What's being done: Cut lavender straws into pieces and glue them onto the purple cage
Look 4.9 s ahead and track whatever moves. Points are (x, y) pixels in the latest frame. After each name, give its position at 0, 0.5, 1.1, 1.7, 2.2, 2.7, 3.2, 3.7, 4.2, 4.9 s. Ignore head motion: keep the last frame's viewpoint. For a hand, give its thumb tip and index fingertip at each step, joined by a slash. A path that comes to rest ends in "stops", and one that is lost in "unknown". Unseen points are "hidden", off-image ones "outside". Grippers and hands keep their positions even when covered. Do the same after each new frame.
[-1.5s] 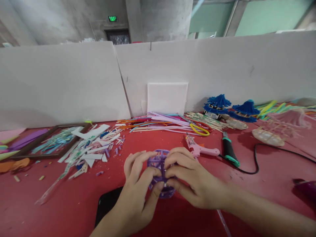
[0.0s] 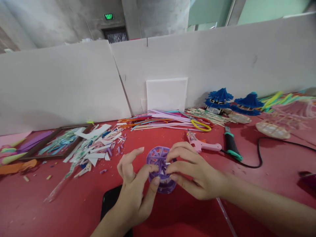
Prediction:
purple round cage: (161, 169) (162, 169) (168, 173) (160, 176) (160, 181) stops
pink hot glue gun: (200, 144) (200, 144) (199, 144) (207, 130) (212, 165) (210, 180) (209, 183) (210, 183) stops
left hand: (151, 177)/(156, 170) (155, 179)/(157, 170) (157, 173)/(168, 172) (156, 170)/(164, 172) (157, 171)/(163, 176) (157, 170)/(162, 177) (158, 170)/(160, 178) (160, 170)/(161, 178) (163, 171)/(163, 176) (162, 174)/(163, 178)
right hand: (174, 175)/(168, 176) (174, 178)/(170, 178) (207, 149)/(196, 141) (207, 142)/(199, 139) (212, 174)/(217, 178) (211, 184)/(209, 183) (212, 184)/(218, 187) (212, 185)/(217, 188) (210, 186)/(206, 186) (214, 186)/(212, 186)

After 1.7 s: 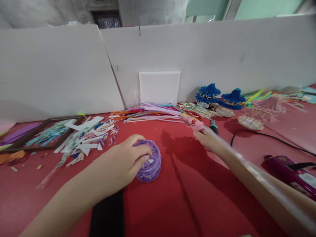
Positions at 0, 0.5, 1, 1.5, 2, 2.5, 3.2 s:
pink hot glue gun: (194, 122) (193, 151) (190, 163) (188, 164) (190, 165) stops
left hand: (144, 156)/(151, 158) (145, 156)/(150, 161) (145, 155)/(149, 162) (146, 155)/(148, 162) (147, 155)/(149, 162) (150, 157)/(150, 161) (149, 159)/(151, 162)
right hand: (193, 133)/(186, 130) (193, 158)/(196, 161) (191, 166)/(190, 165) (191, 165)/(196, 168) (191, 167)/(195, 169) (190, 168)/(187, 167) (193, 167)/(191, 167)

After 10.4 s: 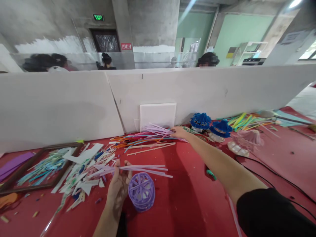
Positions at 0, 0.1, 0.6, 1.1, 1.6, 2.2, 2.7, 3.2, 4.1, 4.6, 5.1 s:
bunch of lavender straws: (129, 169) (130, 169) (129, 169) (129, 169) (129, 170) (129, 169) (130, 169) (130, 170) (126, 151) (130, 137) (122, 146)
second bunch of lavender straws: (163, 132) (163, 131) (158, 133) (157, 133) (156, 134) (158, 125) (160, 119) (159, 124) (154, 122) (159, 131) (178, 107)
single red straw: hidden hidden hidden hidden hidden hidden (144, 110) (141, 121) (119, 117) (121, 119) (105, 134)
left hand: (117, 169)/(119, 158) (117, 169)/(119, 158) (118, 169)/(119, 158) (118, 167)/(120, 159) (118, 169)/(119, 159) (119, 169)/(119, 158) (119, 168)/(120, 158) (119, 167)/(119, 159) (109, 133)/(117, 136) (127, 121)/(128, 120) (109, 128)/(112, 127)
right hand: (169, 135)/(169, 132) (170, 135)/(169, 132) (165, 134)/(164, 131) (161, 135)/(160, 131) (160, 136)/(159, 133) unknown

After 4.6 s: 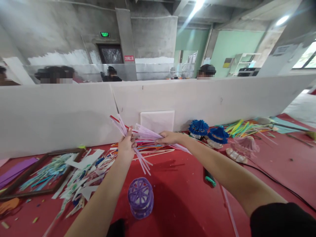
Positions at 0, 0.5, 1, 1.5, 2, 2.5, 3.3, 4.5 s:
purple round cage: (141, 198) (141, 198) (141, 198) (141, 198) (141, 192) (137, 174) (137, 162) (135, 158)
bunch of lavender straws: (131, 143) (123, 152) (141, 141) (159, 130) (169, 151) (167, 187) (171, 181) (138, 201)
second bunch of lavender straws: (158, 137) (176, 115) (158, 126) hidden hidden hidden hidden hidden
single red straw: (123, 125) (108, 140) hidden hidden hidden hidden hidden hidden
left hand: (128, 127)/(130, 126) (112, 134)/(114, 133) unknown
right hand: (155, 145)/(155, 145) (174, 124)/(175, 121) (160, 133)/(163, 132) (153, 128)/(152, 128) (159, 147)/(163, 148) (162, 167)/(156, 179) (167, 165)/(164, 169) (210, 200)/(211, 205)

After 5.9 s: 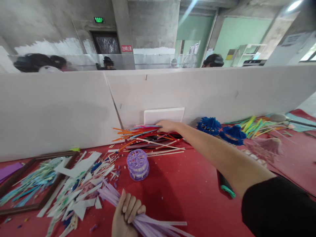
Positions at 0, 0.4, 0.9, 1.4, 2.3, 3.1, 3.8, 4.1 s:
bunch of lavender straws: (139, 218) (138, 217) (140, 218) (138, 218) (146, 223) (157, 231) outside outside
bunch of multicolored straws: (149, 133) (150, 130) (148, 135) (147, 143) (158, 143) stops
left hand: (125, 190)/(124, 212) (125, 190)/(123, 211) (126, 191)/(123, 211) (124, 190)/(122, 211) (127, 190)/(125, 211) (145, 188)/(146, 192) (144, 196)/(145, 201) (149, 197)/(150, 200)
right hand: (155, 133)/(153, 131) (156, 129)/(154, 127) (156, 134)/(154, 131) (156, 142)/(154, 137) (280, 227)/(274, 231) (220, 198)/(214, 206) (254, 192)/(254, 191) (256, 192)/(255, 194)

